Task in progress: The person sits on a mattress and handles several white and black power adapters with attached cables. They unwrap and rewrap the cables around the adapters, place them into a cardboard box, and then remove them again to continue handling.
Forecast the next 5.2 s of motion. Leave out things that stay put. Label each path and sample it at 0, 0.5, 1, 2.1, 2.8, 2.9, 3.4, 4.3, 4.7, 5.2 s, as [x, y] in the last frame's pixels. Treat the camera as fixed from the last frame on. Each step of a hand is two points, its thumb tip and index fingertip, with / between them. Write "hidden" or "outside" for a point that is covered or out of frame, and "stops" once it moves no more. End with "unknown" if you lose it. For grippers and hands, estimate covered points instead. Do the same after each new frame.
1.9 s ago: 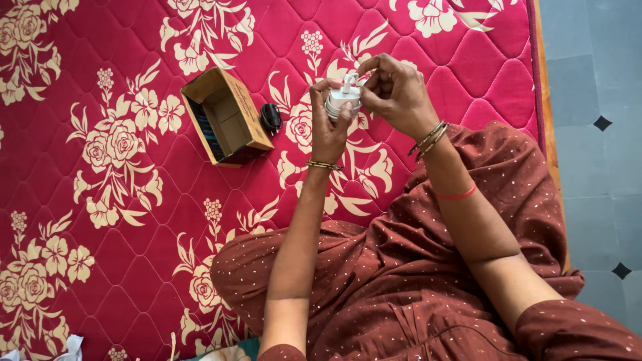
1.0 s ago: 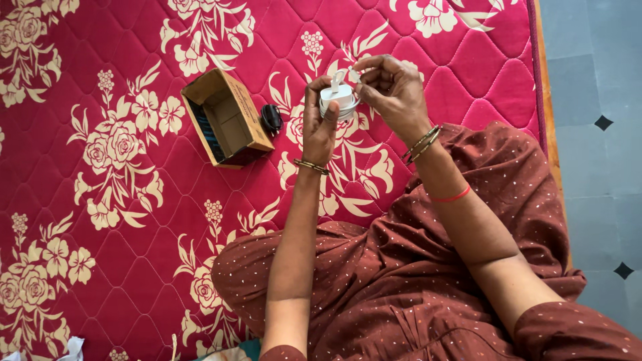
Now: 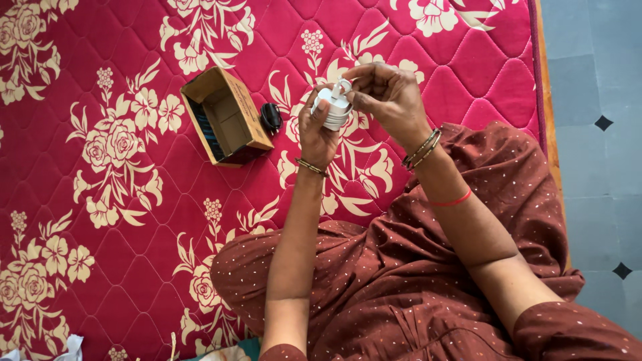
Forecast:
white adapter with white cable: [332, 107] [330, 105] [332, 110] [326, 109] [308, 114] [308, 115] [300, 116] [299, 122] stops
white adapter with beige cable: hidden hidden hidden hidden [380, 88] [380, 89] [377, 90] [351, 109] [356, 108] [354, 113]
left hand: [320, 102]/[330, 86] [318, 102]/[324, 85] [315, 101]/[332, 89] [314, 93]/[330, 90] [316, 113]/[300, 107] [314, 113]/[295, 106] [309, 117]/[288, 107] [351, 125]/[336, 105] [356, 126]/[343, 115] [360, 127]/[350, 118]
right hand: [349, 95]/[347, 78] [352, 92]/[353, 75] [351, 104]/[349, 87] [355, 90]/[360, 63] [392, 79]/[395, 72] [396, 83]/[400, 75] [389, 92]/[391, 67] [363, 100]/[367, 95] [362, 109]/[365, 92] [363, 109]/[369, 99]

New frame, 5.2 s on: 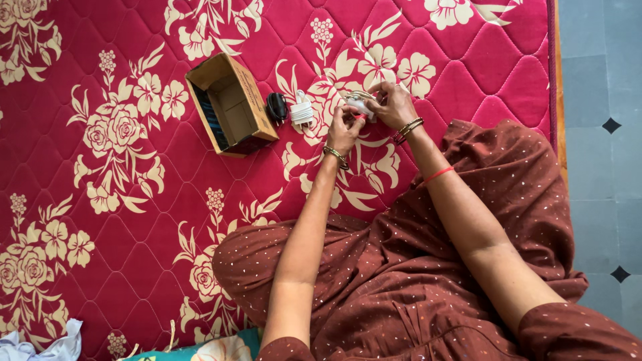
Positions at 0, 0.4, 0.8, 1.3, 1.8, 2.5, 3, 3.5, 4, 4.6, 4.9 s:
white adapter with beige cable: [358, 105] [356, 103] [352, 100] [351, 99] [358, 102] [325, 95] [349, 99] [343, 98] [346, 98] [352, 90] [334, 78]
left hand: [363, 119]/[353, 110] [363, 119]/[347, 109] [359, 113]/[334, 101] [356, 106]/[345, 84] [355, 116]/[341, 83] [319, 100]/[311, 89] [336, 103]/[341, 91] [349, 104]/[333, 85] [351, 106]/[338, 85] [340, 98]/[341, 78] [329, 87]/[320, 67]
right hand: [368, 102]/[374, 91] [366, 106]/[371, 102] [362, 109]/[366, 105] [357, 101]/[365, 103] [380, 75]/[384, 71] [470, 24]/[472, 23] [403, 44]/[411, 28] [356, 88]/[360, 68] [366, 96]/[369, 80] [374, 95]/[369, 96] [346, 137]/[332, 101]

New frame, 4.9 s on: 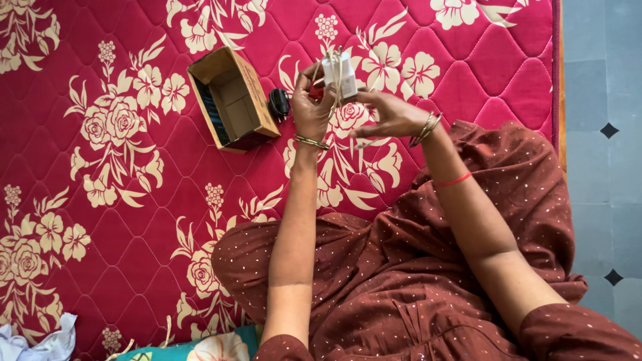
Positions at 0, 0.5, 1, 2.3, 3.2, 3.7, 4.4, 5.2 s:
white adapter with beige cable: [339, 77] [331, 81] [327, 76] [335, 72] [320, 77] [338, 85] [346, 106] [323, 84]
left hand: [335, 86]/[325, 66] [341, 91]/[318, 64] [309, 78]/[308, 62] [338, 80]/[321, 58] [319, 72]/[303, 55] [342, 86]/[328, 65] [346, 104]/[342, 74] [328, 77]/[305, 64]
right hand: [349, 137]/[337, 100] [359, 95]/[351, 102] [389, 97]/[371, 96] [340, 94]/[338, 71] [362, 95]/[360, 97] [364, 97]/[369, 97] [368, 89]/[361, 92] [350, 98]/[353, 107]

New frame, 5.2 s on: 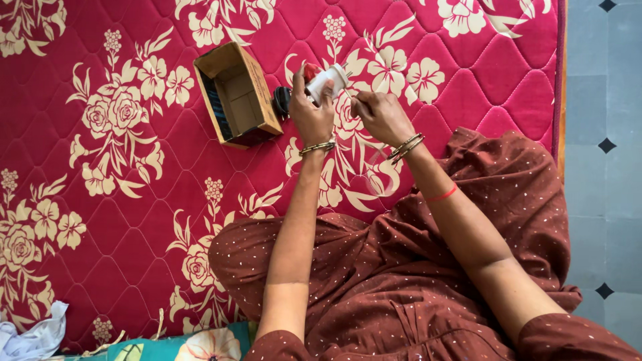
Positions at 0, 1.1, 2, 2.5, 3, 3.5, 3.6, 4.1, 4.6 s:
white adapter with beige cable: [327, 84] [350, 91] [346, 106] [353, 109] [334, 92] [357, 113] [356, 115] [361, 114] [348, 97]
left hand: [333, 78]/[310, 64] [345, 89]/[338, 66] [342, 114]/[348, 89] [353, 106]/[352, 83] [342, 90]/[329, 73] [357, 117]/[356, 88] [362, 120]/[359, 99] [358, 110]/[356, 79] [337, 89]/[339, 71]
right hand: [354, 99]/[356, 108] [363, 91]/[354, 88] [370, 93]/[379, 91] [368, 93]/[364, 93] [350, 109]/[352, 116] [372, 115]/[372, 115] [372, 111]/[374, 110] [375, 85]/[378, 86] [369, 106]/[363, 109]

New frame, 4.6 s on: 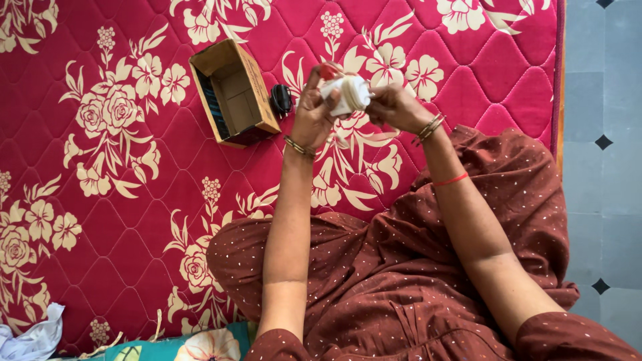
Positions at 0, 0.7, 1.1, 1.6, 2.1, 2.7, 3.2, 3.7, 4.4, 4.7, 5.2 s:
white adapter with beige cable: [346, 95] [335, 91] [357, 117] [358, 104] [330, 82] [343, 96] [369, 115] [360, 86] [333, 75] [324, 75] [325, 79]
left hand: [335, 87]/[338, 68] [334, 95]/[327, 70] [358, 118]/[357, 93] [350, 99]/[349, 77] [335, 79]/[317, 65] [344, 96]/[338, 70] [370, 113]/[362, 80] [356, 89]/[351, 67] [324, 84]/[315, 55] [310, 81]/[316, 62] [311, 81]/[319, 49]
right hand: [368, 104]/[361, 107] [360, 115]/[361, 118] [374, 101]/[379, 100] [368, 86]/[369, 89] [345, 109]/[343, 112] [371, 96]/[375, 98] [381, 75]/[390, 72] [370, 90]/[366, 95] [355, 98]/[361, 89] [348, 109]/[349, 92] [346, 110]/[347, 97]

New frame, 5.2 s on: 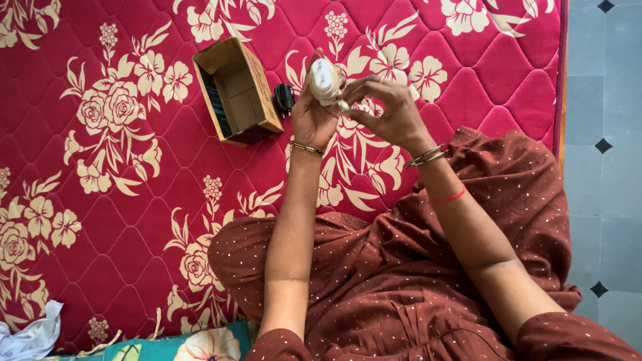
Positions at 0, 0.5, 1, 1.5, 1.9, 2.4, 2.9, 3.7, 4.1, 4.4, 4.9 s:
white adapter with beige cable: [324, 80] [328, 78] [342, 78] [339, 74] [344, 73] [347, 74] [345, 74] [351, 72] [352, 76] [360, 79] [355, 89]
left hand: [310, 82]/[318, 50] [312, 77]/[317, 51] [334, 83]/[331, 55] [338, 78]/[326, 60] [348, 81]/[341, 73] [347, 85]/[343, 76] [345, 82]/[343, 75] [349, 86]/[347, 66] [342, 84]/[349, 73] [359, 87]/[361, 72] [354, 95]/[354, 75]
right hand: [345, 112]/[346, 98] [356, 103]/[354, 93] [357, 102]/[358, 92] [354, 92]/[360, 84] [359, 88]/[362, 78] [358, 94]/[358, 84] [353, 91]/[355, 81] [361, 89]/[359, 81] [351, 98]/[357, 87] [366, 89]/[372, 87] [370, 94]/[370, 89]

